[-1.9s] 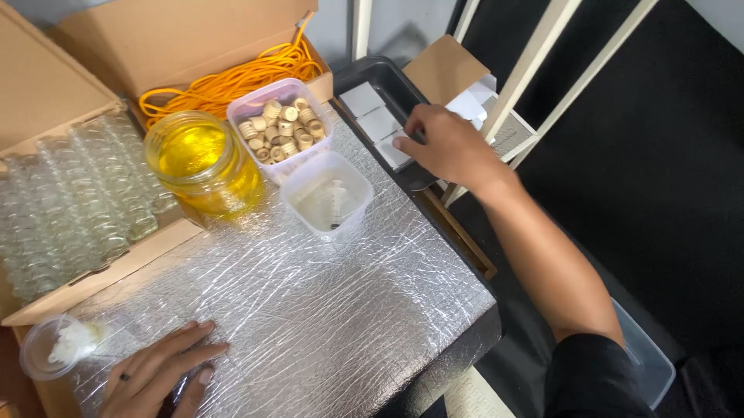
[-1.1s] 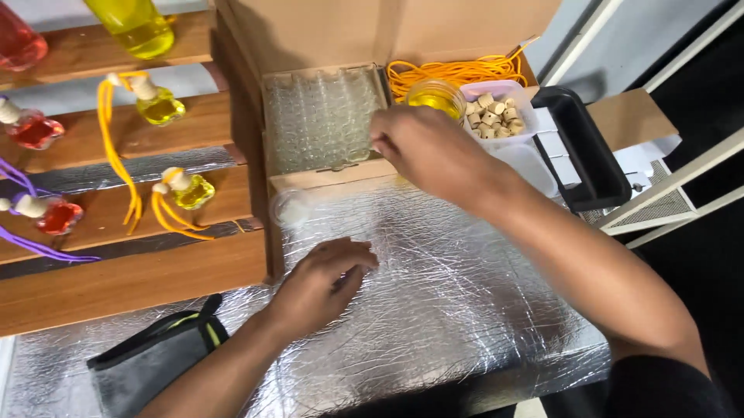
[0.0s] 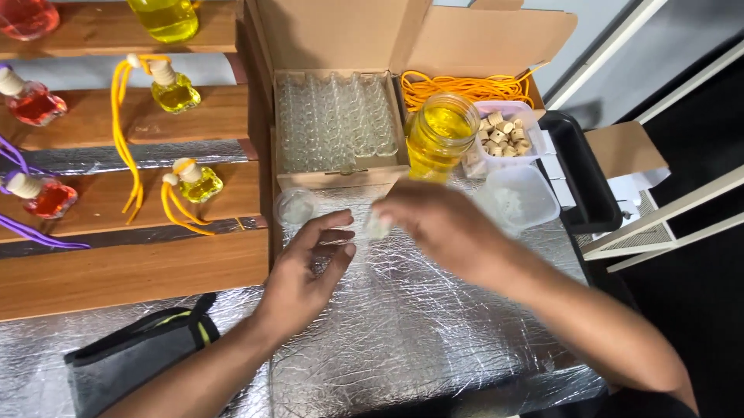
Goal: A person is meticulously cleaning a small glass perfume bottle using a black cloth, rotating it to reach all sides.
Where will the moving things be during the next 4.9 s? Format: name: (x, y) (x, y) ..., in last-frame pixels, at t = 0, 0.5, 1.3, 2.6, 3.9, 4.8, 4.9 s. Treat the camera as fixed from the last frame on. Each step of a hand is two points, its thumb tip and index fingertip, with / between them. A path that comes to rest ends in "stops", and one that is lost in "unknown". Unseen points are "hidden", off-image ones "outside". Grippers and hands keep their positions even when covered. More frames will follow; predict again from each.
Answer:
small clear glass perfume bottle: (377, 225) (362, 238) (377, 212) (385, 213) (376, 213) (345, 215) (346, 212)
black cloth with green trim: (137, 358) (137, 358) (137, 358) (398, 245) (360, 238) (311, 283) (315, 284)
left hand: (349, 250)/(348, 220) (359, 253)/(360, 231) (72, 415)/(37, 391) (364, 233)/(357, 230) (364, 234)/(366, 213) (345, 234)/(342, 231) (344, 233)/(343, 229)
right hand: (399, 211)/(367, 216) (375, 252)/(367, 234) (383, 210)/(382, 203) (390, 213)/(388, 193) (392, 210)/(373, 195) (363, 207)/(333, 199) (368, 205)/(334, 197)

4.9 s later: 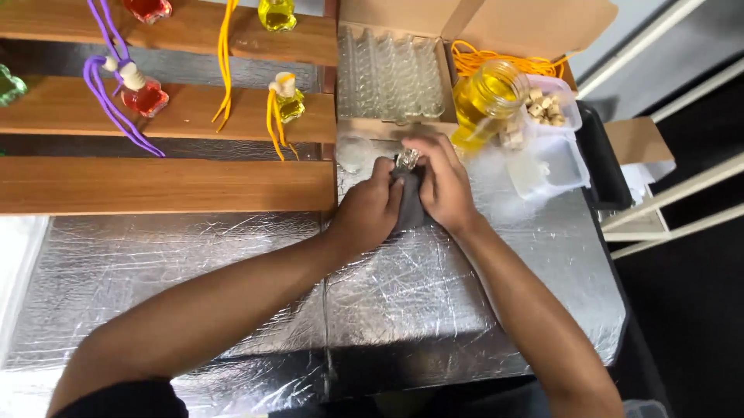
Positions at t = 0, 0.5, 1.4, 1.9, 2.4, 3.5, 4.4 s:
small clear glass perfume bottle: (407, 159) (410, 156) (411, 158) (424, 166) (408, 163) (433, 169) (418, 172)
black cloth with green trim: (410, 200) (413, 198) (408, 201) (417, 196) (424, 191) (434, 185) (422, 191)
left hand: (401, 180)/(396, 179) (393, 173)/(395, 172) (404, 178)/(405, 176) (406, 182)/(415, 176) (405, 183)/(411, 169) (422, 186)/(431, 174) (417, 187)/(411, 189)
right hand: (430, 154)/(405, 140) (454, 151)/(440, 140) (428, 164)/(421, 147) (453, 152)/(432, 146) (429, 159)/(425, 145) (459, 157)/(450, 155) (435, 173)/(429, 144)

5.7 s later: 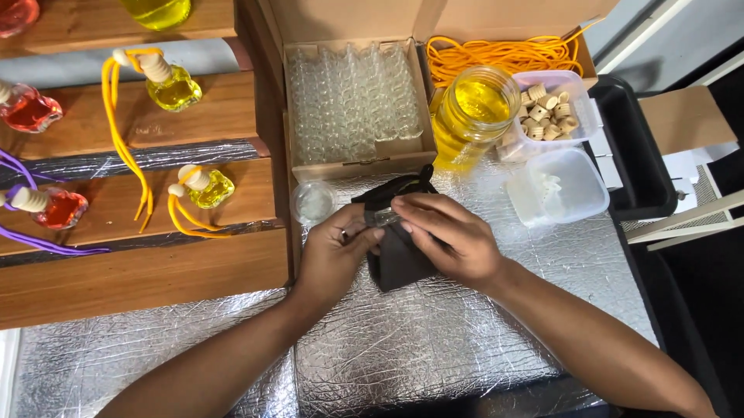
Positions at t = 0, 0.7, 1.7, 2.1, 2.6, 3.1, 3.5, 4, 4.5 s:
small clear glass perfume bottle: (384, 217) (382, 223) (386, 217) (383, 230) (388, 223) (386, 218) (396, 231) stops
left hand: (380, 232)/(381, 213) (373, 229)/(383, 221) (381, 231)/(392, 220) (381, 235)/(386, 223) (371, 230)/(387, 220) (382, 234)/(382, 231) (354, 221)/(365, 213) (381, 228)/(375, 211) (388, 237)/(397, 213)
right hand: (406, 224)/(397, 207) (405, 231)/(394, 215) (400, 236)/(388, 222) (403, 240)/(391, 231) (404, 232)/(392, 220) (402, 228)/(394, 209) (411, 238)/(406, 212) (409, 220)/(411, 205) (417, 239)/(406, 219)

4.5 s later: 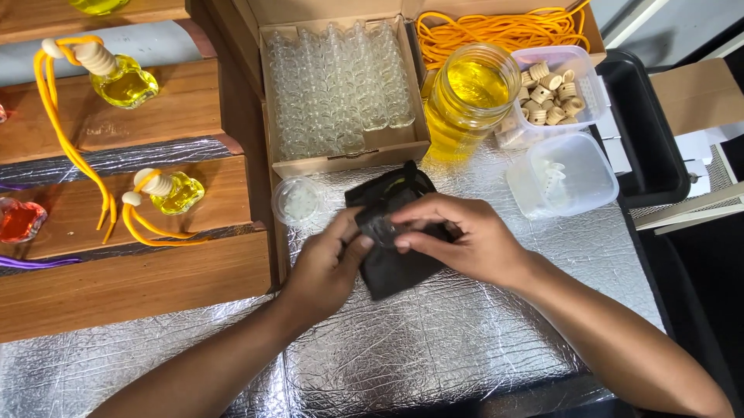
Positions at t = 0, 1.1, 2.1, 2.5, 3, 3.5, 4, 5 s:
small clear glass perfume bottle: (386, 230) (404, 260) (405, 247) (392, 251) (405, 243) (391, 249) stops
left hand: (376, 237)/(386, 211) (377, 234)/(378, 231) (387, 251)/(394, 225) (383, 246)/(387, 236) (395, 258)/(393, 229) (367, 239)/(390, 229) (383, 243)/(390, 230) (384, 241)/(390, 224)
right hand: (407, 240)/(394, 218) (414, 259)/(424, 258) (410, 253)/(403, 240) (405, 255)/(401, 247) (407, 250)/(404, 242) (406, 253)/(401, 241) (403, 253)/(401, 242) (402, 247)/(400, 241)

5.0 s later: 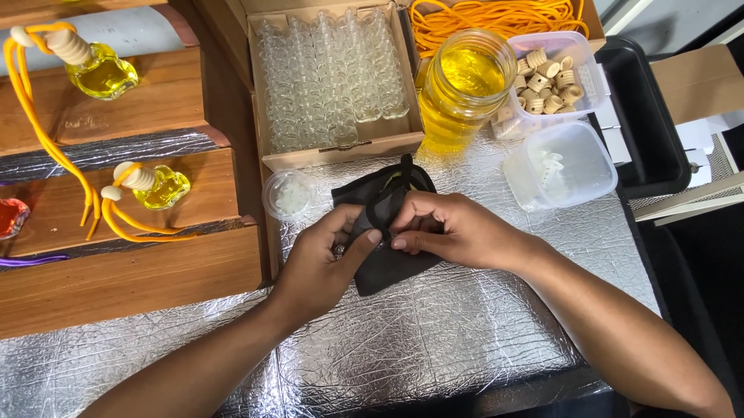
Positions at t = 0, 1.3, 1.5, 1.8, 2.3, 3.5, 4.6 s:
small clear glass perfume bottle: (387, 239) (387, 233) (384, 244) (368, 244) (387, 239) (391, 245) (388, 232)
left hand: (376, 234)/(383, 217) (376, 237)/(394, 226) (374, 227)/(385, 237) (364, 222)/(357, 244) (375, 236)/(379, 225) (382, 242)/(376, 233) (367, 242)/(381, 221)
right hand: (396, 240)/(393, 233) (402, 241)/(409, 235) (394, 252)/(402, 243) (378, 261)/(392, 254) (381, 251)/(398, 242) (385, 250)/(407, 253) (387, 244)/(404, 247)

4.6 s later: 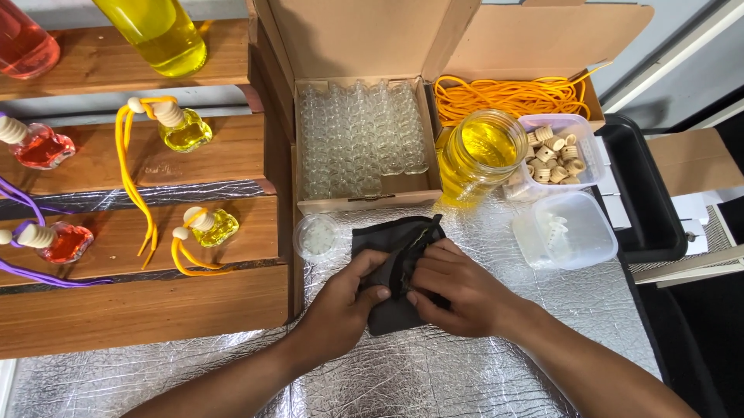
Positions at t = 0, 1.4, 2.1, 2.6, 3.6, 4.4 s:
left hand: (387, 289)/(400, 270) (386, 275)/(401, 263) (396, 293)/(404, 272) (398, 294)/(408, 274) (395, 298)/(404, 281) (402, 306)/(398, 283)

